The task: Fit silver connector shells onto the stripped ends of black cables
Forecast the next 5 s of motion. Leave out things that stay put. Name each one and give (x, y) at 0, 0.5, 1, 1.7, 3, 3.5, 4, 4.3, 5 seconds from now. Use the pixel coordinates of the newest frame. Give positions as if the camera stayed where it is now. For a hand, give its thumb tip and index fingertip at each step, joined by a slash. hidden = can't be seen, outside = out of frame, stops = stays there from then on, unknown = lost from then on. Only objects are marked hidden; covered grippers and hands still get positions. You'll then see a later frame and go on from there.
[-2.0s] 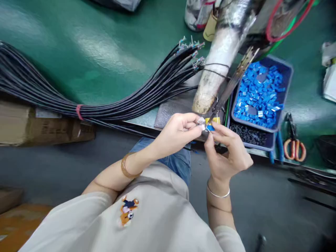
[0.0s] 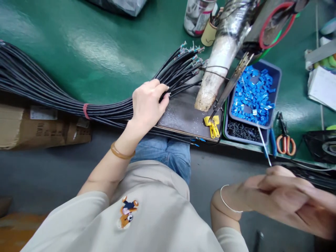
black cable with stripped end: hidden (109, 125) (125, 130) (130, 132) (126, 131) (131, 132) stops
left hand: (171, 93)/(169, 92) (155, 140)/(149, 139) (196, 163)/(199, 157) (205, 138)/(202, 136) (178, 131)/(175, 132) (203, 137)/(195, 137) (205, 139)/(200, 135) (207, 140)/(204, 139) (205, 142)/(205, 141)

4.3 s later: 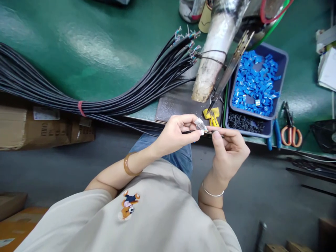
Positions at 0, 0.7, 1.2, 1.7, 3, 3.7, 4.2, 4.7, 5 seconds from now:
black cable with stripped end: (129, 127) (128, 126) (128, 126) (127, 126) (127, 127) (131, 130) (116, 126) (115, 124) (123, 125)
thin silver solder wire: hidden hidden hidden hidden hidden (253, 108) (255, 98) (256, 89) (257, 83)
left hand: (205, 133)/(203, 132) (203, 135)/(203, 134) (206, 135)/(205, 136) (202, 130)/(198, 133) (205, 146)/(198, 142) (187, 175)/(186, 186) (182, 120)/(181, 118) (201, 122)/(196, 124) (205, 123)/(199, 125)
right hand: (214, 131)/(214, 132) (209, 132)/(210, 133) (224, 133)/(222, 134) (214, 133)/(214, 132) (204, 139)/(205, 142) (255, 135)/(260, 134) (246, 95)/(252, 95) (246, 100)/(255, 100) (266, 108)/(274, 109)

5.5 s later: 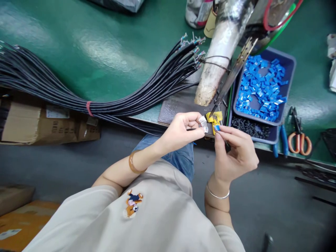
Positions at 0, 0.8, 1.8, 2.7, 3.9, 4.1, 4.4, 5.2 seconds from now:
small blue connector: (217, 128) (215, 129) (210, 122) (211, 116) stops
thin silver solder wire: (219, 122) (218, 124) (212, 129) (213, 123) stops
left hand: (207, 130)/(201, 131) (204, 132)/(200, 134) (205, 126)/(202, 129) (205, 119)/(202, 123) (205, 120)/(196, 122) (204, 120)/(198, 123) (205, 121)/(201, 124) (204, 122)/(201, 125)
right hand: (216, 135)/(218, 134) (216, 134)/(219, 133) (211, 134)/(213, 138) (213, 128)/(215, 131) stops

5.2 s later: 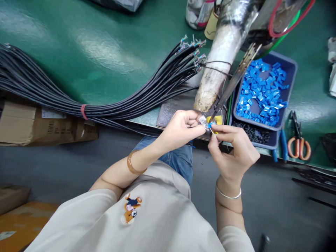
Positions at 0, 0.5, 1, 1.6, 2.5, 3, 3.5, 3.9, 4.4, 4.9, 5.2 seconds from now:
small blue connector: (212, 125) (213, 124) (210, 131) (208, 131) (210, 127) (209, 128) (216, 137) (204, 176) (213, 142) (211, 138) (207, 143)
thin silver solder wire: (212, 131) (210, 129) (213, 128) (209, 128) (210, 128) (208, 127) (222, 128) (248, 142) (223, 125) (224, 124) (223, 130)
left hand: (204, 128)/(201, 131) (205, 127)/(202, 130) (206, 131)/(202, 133) (204, 129)/(203, 133) (203, 126)/(202, 128) (203, 127)/(203, 129) (200, 136)/(203, 133) (195, 174)/(184, 179) (203, 151)/(200, 148) (200, 142)/(197, 143) (202, 140)/(192, 148)
right hand: (212, 137)/(214, 140) (212, 134)/(212, 136) (213, 134)/(214, 134) (212, 134)/(211, 135) (210, 134)/(211, 134) (209, 134)/(210, 136) (225, 135)/(228, 136) (312, 176)/(300, 163) (213, 138)/(213, 144) (216, 137)/(214, 140) (210, 146)/(208, 137)

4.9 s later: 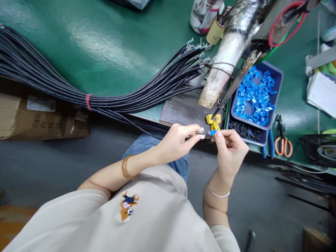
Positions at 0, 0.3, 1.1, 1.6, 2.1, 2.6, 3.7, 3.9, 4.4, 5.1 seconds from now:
small blue connector: (213, 133) (209, 136) (209, 136) (210, 131) (209, 135) (209, 135) (213, 120) (214, 119) (213, 121) (214, 122)
thin silver solder wire: (225, 120) (224, 125) hidden hidden (222, 122) (221, 122) (213, 124) stops
left hand: (203, 136)/(200, 138) (205, 134)/(195, 141) (202, 137)/(200, 139) (204, 133)/(201, 137) (204, 138)/(202, 139) (206, 135)/(202, 139) (210, 120)/(207, 124) (210, 120)/(206, 124) (209, 122)/(203, 127) (208, 126)/(203, 130)
right hand: (217, 132)/(215, 135) (212, 140)/(210, 132) (208, 140)/(208, 138) (204, 137)/(206, 137) (214, 133)/(210, 140) (213, 133)/(209, 141) (213, 130)/(216, 131) (213, 130)/(215, 131) (213, 130)/(215, 130) (213, 130)/(214, 129)

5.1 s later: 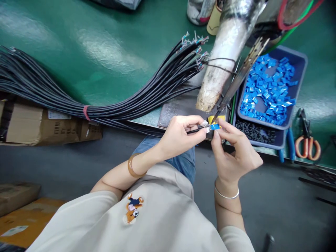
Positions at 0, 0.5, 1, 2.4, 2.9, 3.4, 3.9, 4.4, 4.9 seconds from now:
thin silver solder wire: (214, 130) (211, 129) (214, 127) (212, 127) (214, 130) (215, 135) (244, 134) (214, 131) (214, 129)
right hand: (215, 135)/(215, 135) (211, 134)/(212, 132) (213, 133)/(216, 133) (213, 133)/(215, 133) (214, 134)/(215, 136) (216, 137)/(217, 137) (247, 152)/(264, 148) (214, 134)/(217, 135) (214, 134)/(217, 135)

